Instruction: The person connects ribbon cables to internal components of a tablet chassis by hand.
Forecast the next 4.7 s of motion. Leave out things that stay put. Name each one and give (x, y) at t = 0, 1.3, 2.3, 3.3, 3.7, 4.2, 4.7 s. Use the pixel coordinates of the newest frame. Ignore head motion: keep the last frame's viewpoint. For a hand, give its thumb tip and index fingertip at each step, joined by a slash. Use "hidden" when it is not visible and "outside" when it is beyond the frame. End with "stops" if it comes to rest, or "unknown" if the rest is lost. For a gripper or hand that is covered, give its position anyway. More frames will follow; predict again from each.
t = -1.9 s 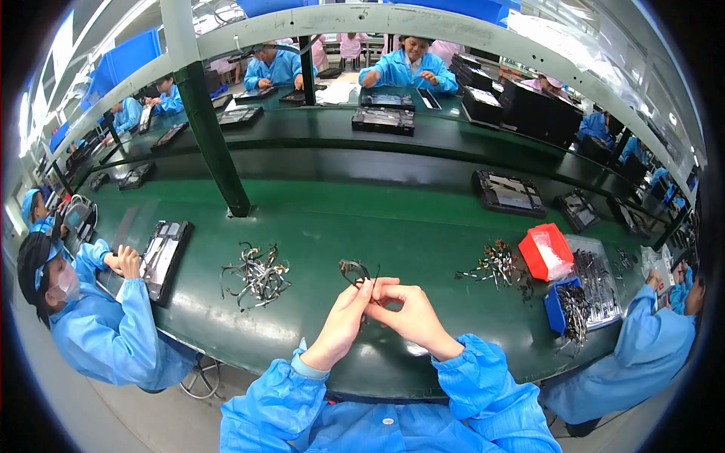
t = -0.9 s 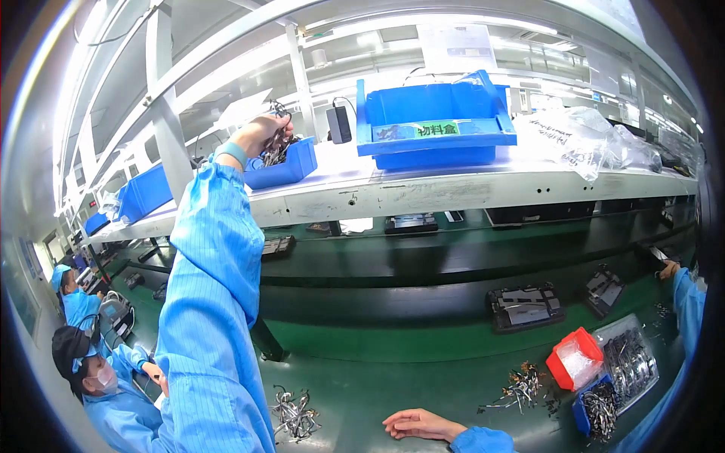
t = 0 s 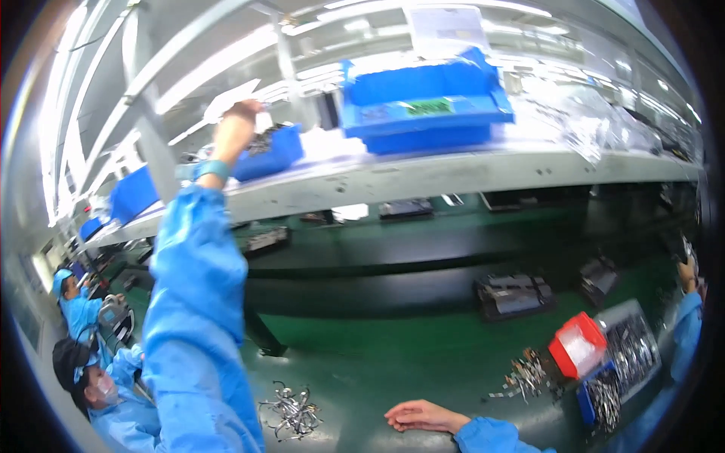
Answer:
open black tablet chassis: (513, 294) (428, 376) (437, 417) (428, 418) stops
thin black ribbon cable: hidden hidden hidden (420, 445) outside outside outside
left hand: (252, 102)/(260, 105) (449, 440)/(456, 424) (318, 403)/(313, 403) outside outside outside outside
right hand: (399, 419)/(385, 417) (453, 347)/(440, 322) (461, 403)/(466, 372) (417, 445)/(413, 438) outside outside (551, 375)/(547, 374)

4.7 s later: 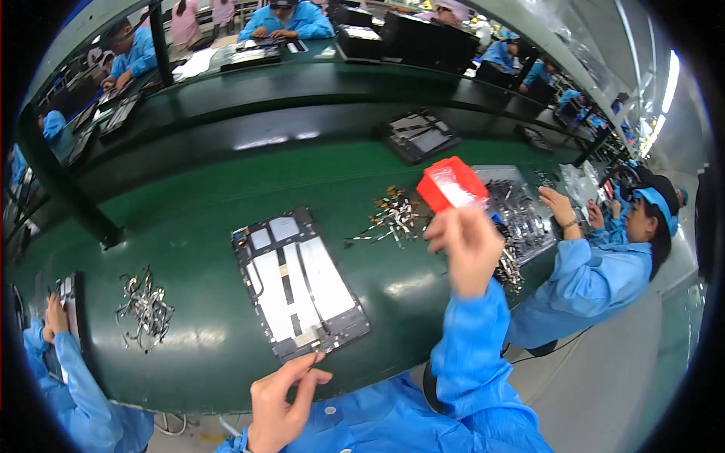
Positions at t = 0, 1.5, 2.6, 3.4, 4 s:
thin black ribbon cable: (323, 337) (284, 295) (273, 295) stops
left hand: (315, 377)/(321, 357) (257, 333)/(251, 313) (253, 324)/(260, 311) (287, 332)/(287, 327) (281, 321)/(278, 316)
right hand: (446, 218)/(441, 218) (287, 295)/(280, 289) (280, 297)/(268, 278) (273, 278)/(269, 269) (276, 279)/(269, 270)

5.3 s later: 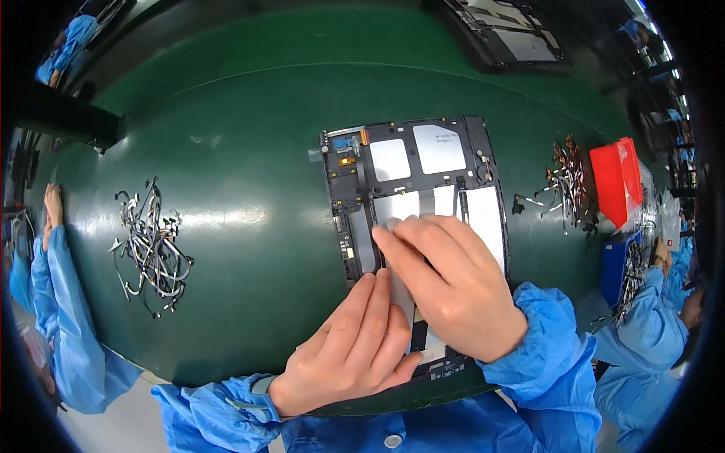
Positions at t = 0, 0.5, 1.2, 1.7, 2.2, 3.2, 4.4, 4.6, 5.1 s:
open black tablet chassis: (415, 246) (428, 249) (273, 31) outside stops
open black tablet chassis: (510, 32) (510, 32) (510, 32) (510, 32) (510, 32) (510, 32) (510, 32) outside (400, 129)
thin black ribbon cable: hidden hidden hidden (144, 191) (244, 202) (529, 353) (334, 18) (342, 56) (372, 208)
left hand: (414, 345)/(382, 307) (354, 352)/(337, 304) (164, 231)/(157, 223) (158, 199)/(147, 189) (180, 211)/(171, 166) (465, 399)/(490, 372) (332, 37)/(340, 29) (362, 13)/(373, 9) (492, 297)/(505, 297)
right hand: (407, 269)/(386, 233) (504, 268)/(516, 217) (346, 13)/outside (254, 70)/(232, 43) (249, 213)/(247, 198) (511, 394)/(535, 399) (597, 128)/(604, 127) (480, 22)/(486, 24) (444, 79)/(438, 42)

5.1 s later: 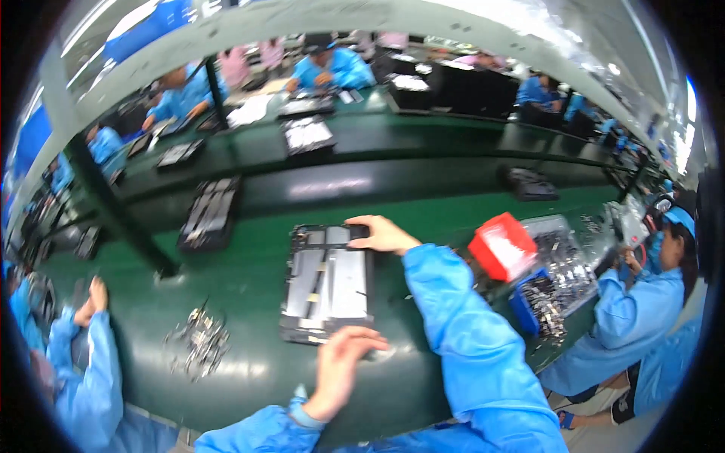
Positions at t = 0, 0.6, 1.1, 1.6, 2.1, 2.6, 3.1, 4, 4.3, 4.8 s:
open black tablet chassis: (328, 283) (335, 370) (335, 370) (336, 366) stops
thin black ribbon cable: (305, 316) (338, 414) (344, 390) (371, 333) (328, 385) (323, 385) (323, 386) (322, 370) stops
left hand: (367, 343)/(382, 345) (332, 436)/(339, 426) (338, 425)/(322, 403) (354, 427)/(291, 376) (305, 420)/(302, 405) (305, 404)/(309, 393) (332, 417)/(333, 408) (347, 415)/(327, 395) stops
right hand: (349, 248)/(344, 226) (358, 411)/(333, 407) (352, 390)/(342, 383) (373, 334)/(371, 334) (335, 378)/(333, 374) (330, 380)/(326, 375) (327, 381)/(325, 375) (320, 359)/(319, 350) stops

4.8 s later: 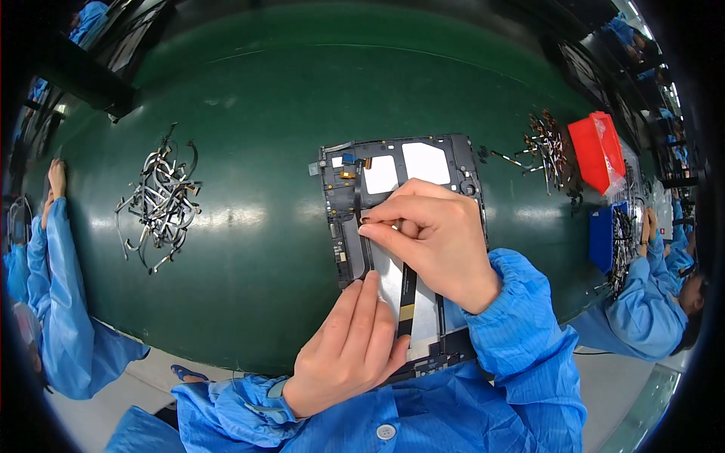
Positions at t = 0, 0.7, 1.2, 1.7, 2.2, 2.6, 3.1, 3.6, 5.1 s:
open black tablet chassis: (406, 251) (406, 251) (406, 251) (406, 251) (428, 216) (373, 30) outside stops
thin black ribbon cable: hidden hidden hidden hidden hidden hidden (165, 146) (279, 176) (438, 183)
left hand: (399, 331)/(372, 304) (400, 332)/(373, 306) (398, 331)/(374, 304) (393, 334)/(376, 305) (356, 296)/(337, 232) (191, 194)/(190, 182) (163, 143)/(165, 132) (264, 154)/(271, 130) (358, 253)/(356, 188)
right hand: (370, 231)/(371, 215) (365, 220)/(369, 208) (371, 242)/(366, 209) (413, 242)/(388, 205) (497, 227)/(509, 166) (425, 32)/(437, 20) (383, 25)/outside (297, 212)/(281, 199) (456, 231)/(440, 207)

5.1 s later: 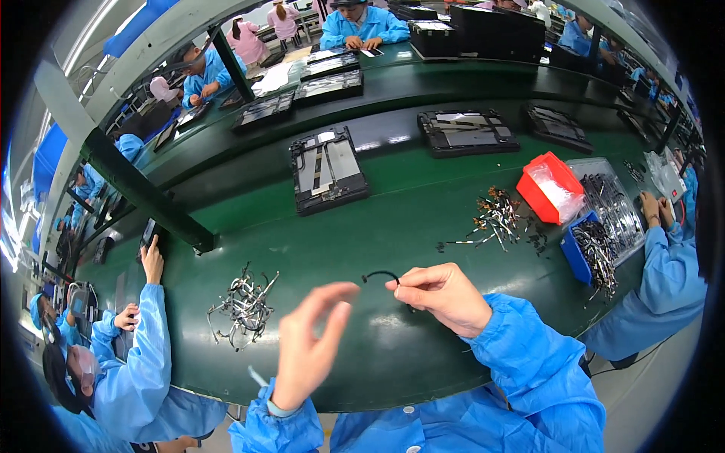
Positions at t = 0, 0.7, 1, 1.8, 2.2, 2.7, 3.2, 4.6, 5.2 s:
open black tablet chassis: (467, 131) (467, 131) (467, 131) (467, 131) (467, 131) (467, 131) (410, 146) (394, 302) (394, 302)
thin black ribbon cable: (383, 274) (409, 301) (413, 284) (360, 208) (311, 180) (364, 156) (401, 140) (371, 315) (364, 320)
left hand: (348, 310)/(346, 284) (408, 321)/(411, 307) (406, 324)/(411, 301) (360, 233)/(366, 226) (308, 198)/(311, 192) (363, 174)/(365, 170) (402, 163)/(407, 159) (363, 378)/(355, 357) (343, 349)/(351, 330)
right hand: (398, 294)/(388, 285) (415, 317)/(410, 300) (423, 307)/(421, 293) (486, 231)/(476, 231) (567, 178)/(563, 178) (548, 159)/(546, 160) (453, 149)/(457, 126) (374, 318)/(371, 315) (373, 319)/(370, 315)

